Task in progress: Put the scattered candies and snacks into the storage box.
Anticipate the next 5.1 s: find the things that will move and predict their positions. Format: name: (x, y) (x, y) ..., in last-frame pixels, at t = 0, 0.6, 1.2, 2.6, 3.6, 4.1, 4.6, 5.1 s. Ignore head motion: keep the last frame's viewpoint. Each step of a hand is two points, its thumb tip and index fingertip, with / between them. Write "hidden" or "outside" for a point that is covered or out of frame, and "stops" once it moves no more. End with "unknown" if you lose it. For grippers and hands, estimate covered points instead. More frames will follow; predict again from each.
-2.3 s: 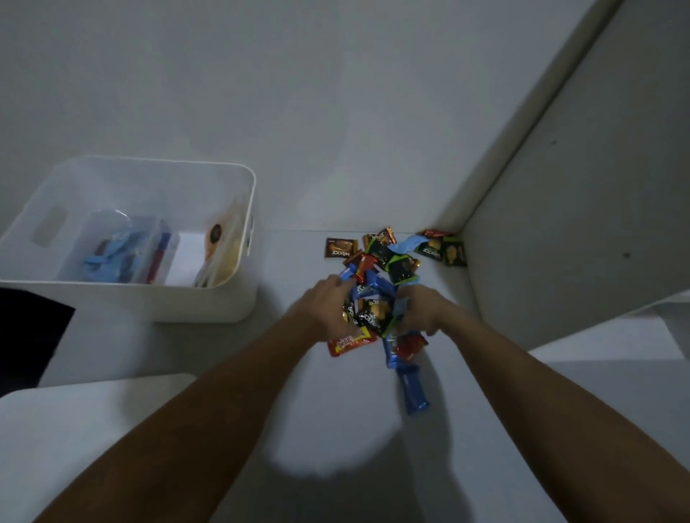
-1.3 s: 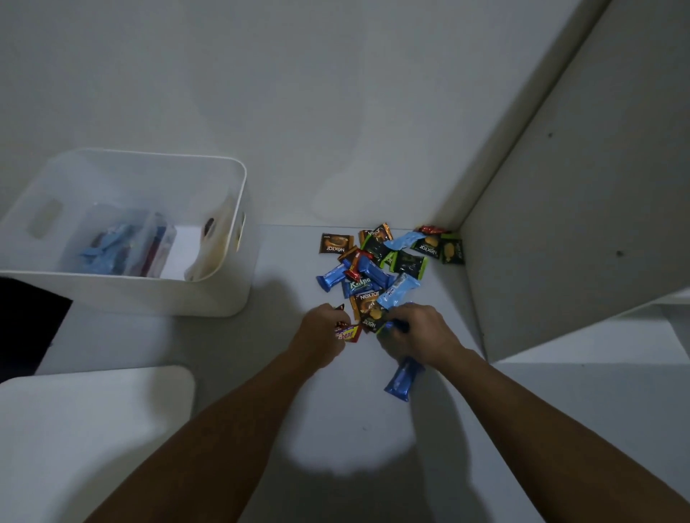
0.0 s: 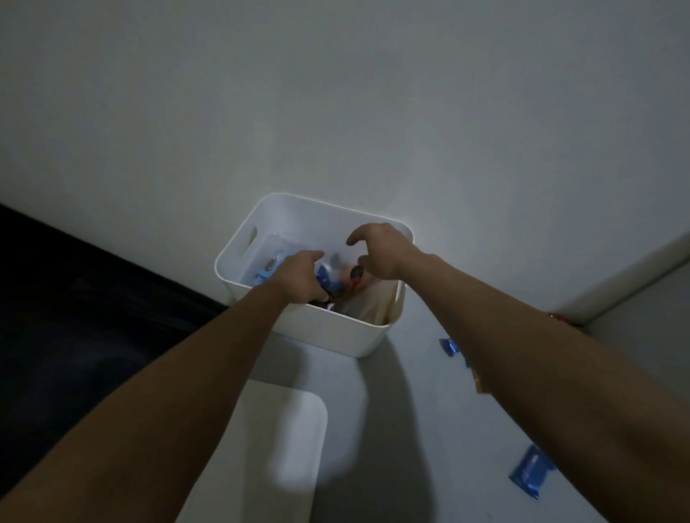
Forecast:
bunch of dark blue and red snack packets: (471, 342) (471, 342) (471, 344) (465, 355) (323, 297) (325, 292) stops
bunch of light and dark blue candies: (529, 379) (529, 379) (529, 379) (513, 384) (339, 274) stops
left hand: (328, 298)/(319, 253) (479, 316)/(477, 297) (489, 417)/(490, 346) (480, 368)/(483, 361) (325, 286)/(323, 255) (428, 271)/(429, 258) (503, 383)/(485, 327) (503, 390)/(491, 341)
right hand: (361, 261)/(350, 240) (506, 332)/(500, 322) (532, 461)/(526, 391) (532, 404)/(528, 381) (361, 240)/(377, 232) (466, 277)/(471, 269) (549, 374)/(557, 351) (531, 370)/(532, 330)

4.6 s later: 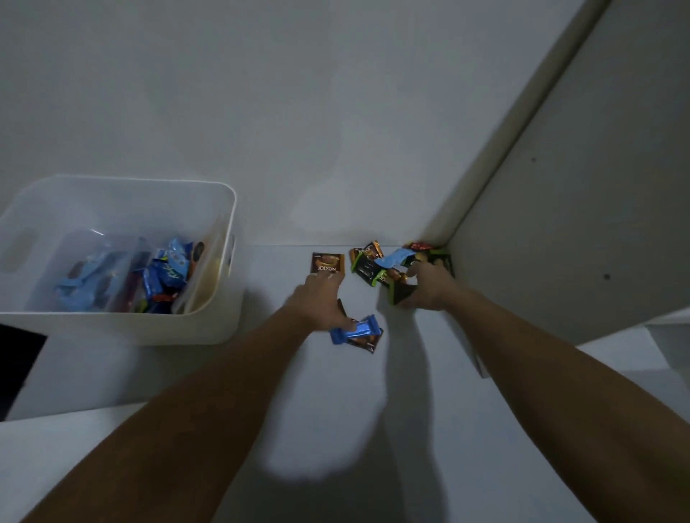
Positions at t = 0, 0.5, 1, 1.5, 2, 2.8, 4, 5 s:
bunch of blue and brown snack packets: (356, 331) (356, 321) (345, 297) (338, 293) (334, 313) (182, 234) hidden (153, 279)
bunch of black and green snack packets: (386, 279) (386, 282) (371, 277) (369, 282) (372, 299) (234, 199) hidden (183, 249)
bunch of black, yellow and red snack packets: (433, 258) (433, 258) (433, 258) (433, 258) (433, 258) hidden hidden (416, 260)
left hand: (357, 328)/(341, 275) (374, 331)/(358, 286) (358, 308)/(343, 254) (341, 300)/(339, 279) (332, 320)/(333, 310) (166, 256)/(162, 236) (231, 218)/(216, 209) (391, 264)/(376, 253)
right hand: (401, 306)/(410, 280) (398, 303)/(396, 263) (392, 291)/(379, 258) (375, 288)/(370, 275) (371, 312)/(373, 293) (205, 220)/(206, 200) (275, 213)/(291, 199) (416, 274)/(429, 254)

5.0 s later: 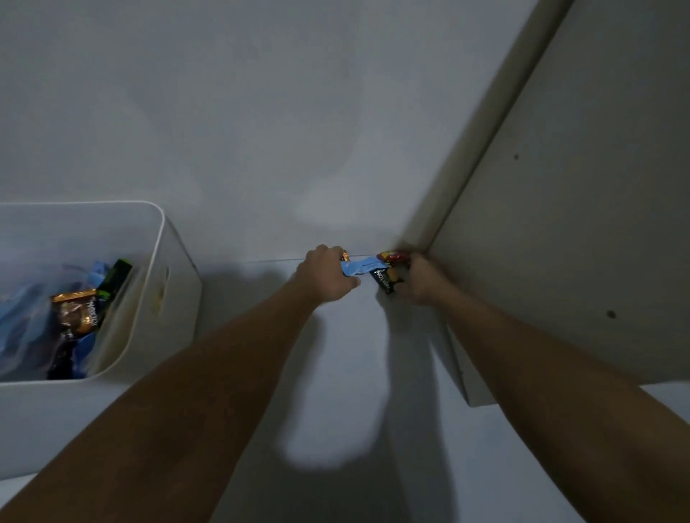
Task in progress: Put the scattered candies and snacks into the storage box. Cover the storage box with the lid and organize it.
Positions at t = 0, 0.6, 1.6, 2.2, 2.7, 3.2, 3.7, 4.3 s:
white plastic lid: (11, 487) (11, 487) (11, 487) (11, 487) (11, 487) (11, 487) (11, 487) outside
light blue and orange snack packet bunch: (360, 264) (358, 283) (339, 322) (212, 254) (36, 290) outside stops
bunch of black, yellow and red snack packets: (391, 272) (382, 280) (383, 302) (274, 234) (123, 247) (104, 296) stops
left hand: (358, 282)/(343, 269) (354, 290)/(345, 277) (335, 331)/(327, 320) (191, 280)/(190, 248) (22, 316)/(14, 281) outside outside outside
right hand: (390, 290)/(405, 265) (377, 301)/(381, 270) (380, 306)/(380, 296) (253, 246)/(245, 237) (67, 272)/(55, 258) (15, 299)/(34, 280) outside outside

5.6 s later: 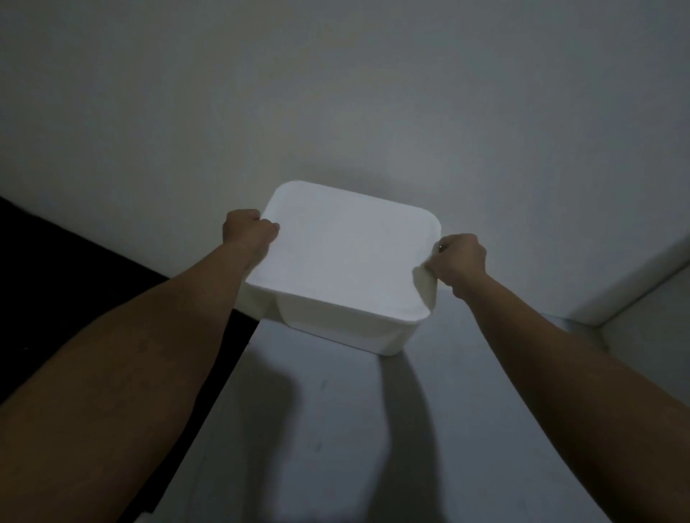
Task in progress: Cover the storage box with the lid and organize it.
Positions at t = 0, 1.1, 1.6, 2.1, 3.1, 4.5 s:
white plastic lid: (345, 248) (356, 256) (355, 254) (354, 255) (354, 267) (358, 273)
left hand: (276, 230)/(265, 229) (286, 238)/(280, 223) (329, 248)/(303, 228) (322, 249)/(305, 249) (328, 244)/(307, 235) (329, 240)/(321, 220)
right hand: (437, 265)/(434, 263) (430, 276)/(430, 273) (399, 271)/(422, 258) (397, 269)/(419, 261) (390, 271)/(415, 257) (406, 249)/(422, 248)

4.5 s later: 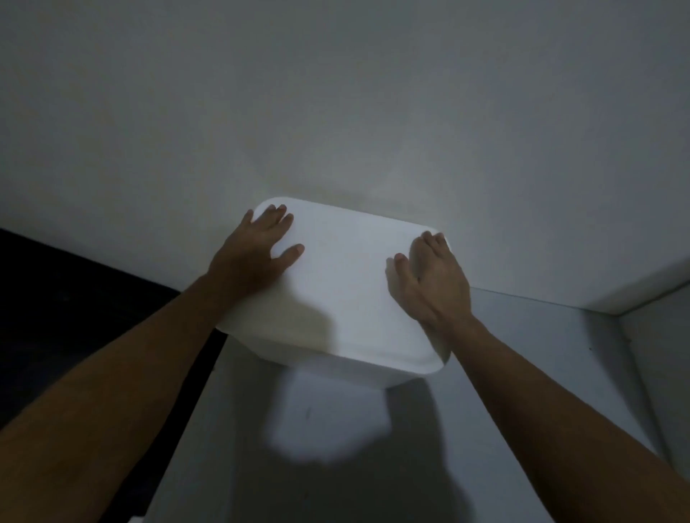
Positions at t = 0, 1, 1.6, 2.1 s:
white plastic lid: (340, 283) (335, 279) (333, 269) (331, 264)
left hand: (297, 246)/(287, 215) (321, 352)/(322, 271) (301, 343)/(320, 266) (294, 339)/(316, 260)
right hand: (400, 255)/(419, 247) (350, 366)/(370, 290) (361, 358)/(375, 279) (369, 357)/(379, 281)

